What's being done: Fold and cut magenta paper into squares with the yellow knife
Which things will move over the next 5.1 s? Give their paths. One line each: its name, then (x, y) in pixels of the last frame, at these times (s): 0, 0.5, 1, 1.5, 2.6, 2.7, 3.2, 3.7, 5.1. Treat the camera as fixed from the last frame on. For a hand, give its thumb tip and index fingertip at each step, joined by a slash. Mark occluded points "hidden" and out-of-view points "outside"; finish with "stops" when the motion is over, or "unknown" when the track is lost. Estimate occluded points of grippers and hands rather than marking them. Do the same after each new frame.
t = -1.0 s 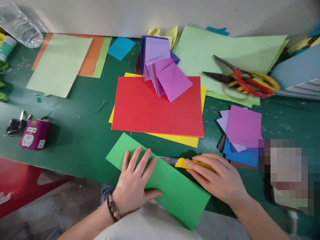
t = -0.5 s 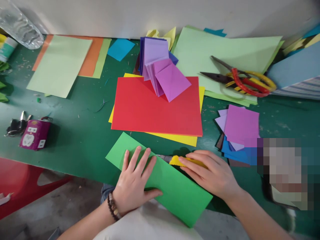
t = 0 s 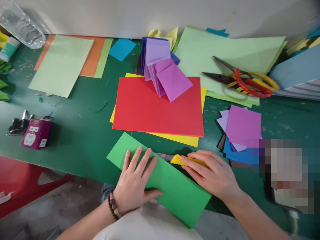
yellow utility knife: (182, 160) (177, 158) (179, 158) (177, 158) (180, 159) (177, 158) (178, 157) (170, 156) (164, 152)
folded bright green paper: (160, 179) (162, 180) (160, 180) (167, 186) (165, 185) (166, 186) (165, 185) (168, 186) (169, 183)
left hand: (161, 192)/(157, 158) (162, 194)/(157, 158) (162, 196)/(155, 160) (153, 188)/(149, 167) (156, 190)/(152, 160) (156, 190)/(152, 160) (157, 191)/(152, 160) (152, 190)/(146, 157) (152, 189)/(145, 156)
right hand: (186, 164)/(181, 158) (180, 162)/(174, 157) (185, 162)/(179, 156) (180, 161)/(174, 156) (184, 162)/(179, 156) (181, 162)/(176, 156) (182, 159)/(177, 155) (173, 159)/(165, 154) (168, 155)/(161, 151)

